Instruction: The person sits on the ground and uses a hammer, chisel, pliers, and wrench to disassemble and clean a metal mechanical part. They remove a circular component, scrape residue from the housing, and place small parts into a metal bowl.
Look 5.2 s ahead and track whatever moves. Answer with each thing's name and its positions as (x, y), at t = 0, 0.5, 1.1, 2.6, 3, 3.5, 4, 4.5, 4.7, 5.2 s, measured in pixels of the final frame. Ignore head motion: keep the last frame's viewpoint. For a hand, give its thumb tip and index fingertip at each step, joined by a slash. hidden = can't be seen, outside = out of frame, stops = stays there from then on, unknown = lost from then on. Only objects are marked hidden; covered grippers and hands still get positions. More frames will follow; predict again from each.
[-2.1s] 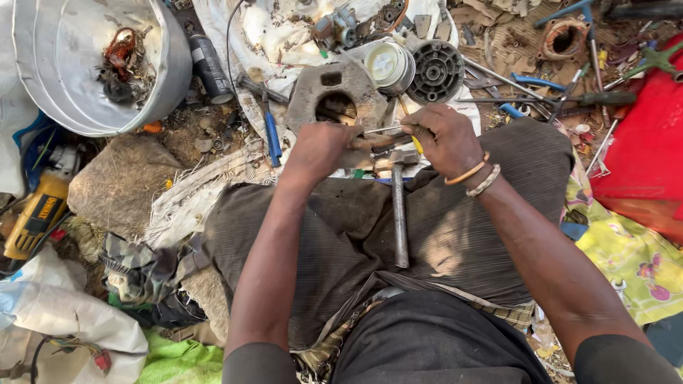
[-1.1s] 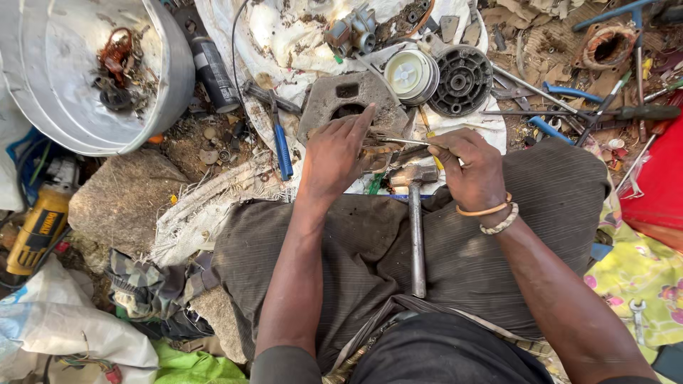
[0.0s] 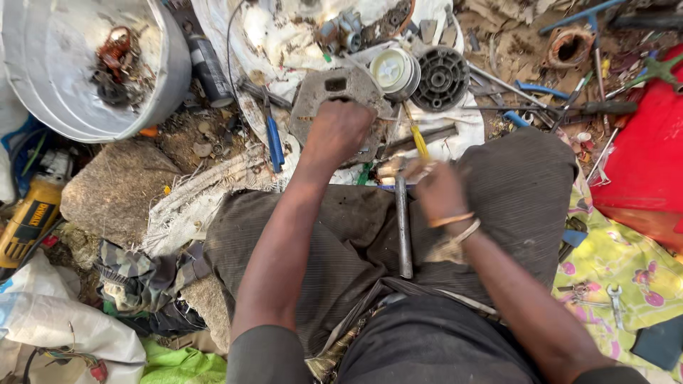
steel-handled hammer: (402, 208) (415, 202) (449, 153) (522, 169) (500, 159) (502, 155) (413, 201) (399, 203) stops
thin metal wrench: (393, 111) (404, 105) (400, 107) (413, 124) (408, 126) (404, 118) (406, 120) (379, 123) (380, 128) (401, 100)
rusty metal housing: (363, 133) (366, 119) (361, 122) (373, 135) (373, 134) (363, 124) (368, 129) (362, 131) (359, 131) (358, 123)
left hand: (364, 119)/(359, 125) (365, 115)/(359, 117) (363, 110)/(360, 116) (370, 120)/(365, 122) (369, 119)/(357, 125) (365, 120)/(359, 124) (380, 123)/(368, 121) (364, 133)/(348, 90) (359, 135)/(353, 112) (364, 141)/(349, 125)
right hand: (406, 175)/(416, 163) (400, 197)/(404, 173) (430, 153)/(447, 113) (492, 187)/(500, 175) (485, 161)/(483, 160) (475, 159)/(478, 153) (408, 175)/(402, 181) (416, 133)/(402, 119) (417, 137)/(404, 127) (430, 110)/(416, 102)

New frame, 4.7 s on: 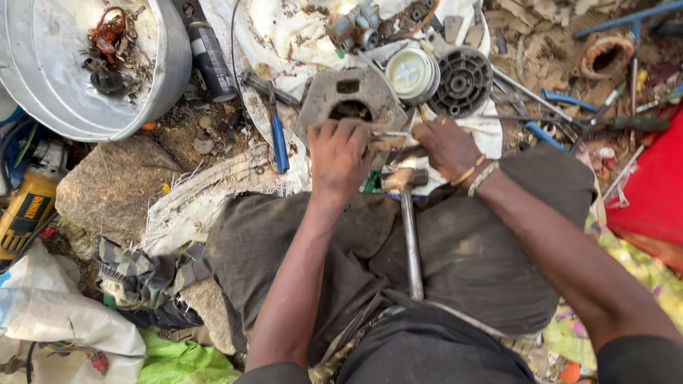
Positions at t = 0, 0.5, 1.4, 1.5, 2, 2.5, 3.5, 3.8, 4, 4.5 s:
steel-handled hammer: (408, 218) (408, 218) (408, 218) (408, 218) (415, 216) (435, 222) (487, 205) (499, 224) (473, 185) (427, 216)
thin metal wrench: (395, 134) (422, 113) (390, 137) (396, 137) (430, 126) (429, 129) (431, 127) (437, 141) (428, 136) (418, 145)
rusty metal housing: (374, 144) (373, 135) (369, 145) (372, 147) (386, 137) (396, 134) (392, 133) (392, 140) (388, 139) (382, 154)
left hand: (374, 147)/(369, 124) (378, 154)/(364, 137) (374, 146)/(368, 93) (374, 143)/(371, 104) (388, 127)/(386, 132) (401, 143)/(391, 132) (389, 134)/(388, 130) (385, 128)/(385, 129) (381, 132)/(382, 135) (395, 149)/(368, 111)
right hand: (434, 147)/(420, 136) (453, 126)/(439, 116) (427, 155)/(408, 140) (427, 151)/(413, 142) (405, 220)/(417, 187) (416, 212)/(420, 192) (468, 208)/(487, 171) (482, 218)/(515, 188) (462, 184)/(478, 156) (422, 214)/(448, 185)

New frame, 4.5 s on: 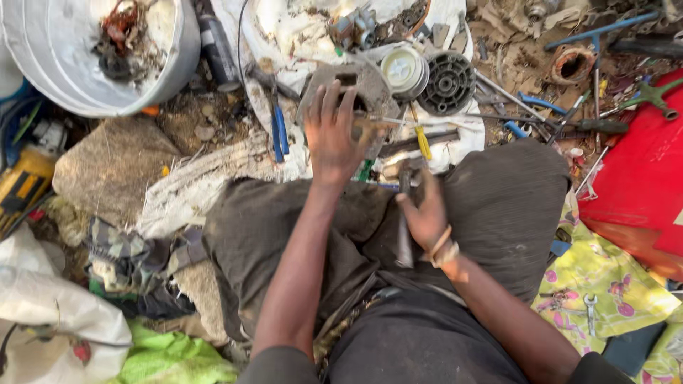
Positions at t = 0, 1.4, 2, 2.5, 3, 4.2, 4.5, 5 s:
steel-handled hammer: (406, 197) (382, 199) stops
thin metal wrench: (398, 122) (364, 127) (401, 111) (386, 124) (365, 123) (364, 129) (364, 130) (420, 141)
rusty metal housing: (365, 130) (342, 125) (345, 123) (354, 132) (349, 131) (349, 137) (348, 138) (350, 129)
left hand: (377, 127)/(354, 88) (325, 102)/(329, 104) (322, 103)/(327, 108) (347, 107)/(347, 97) (346, 102)/(350, 110) (338, 105)/(337, 113) (337, 106)/(338, 119) (332, 103)/(338, 118)
right hand: (402, 194)/(424, 168) (393, 148)/(386, 133) (415, 131)/(406, 119) (416, 135)/(411, 128) (386, 145)/(384, 137) (355, 149)/(366, 149) (385, 144)/(383, 140) (442, 127)/(431, 118)

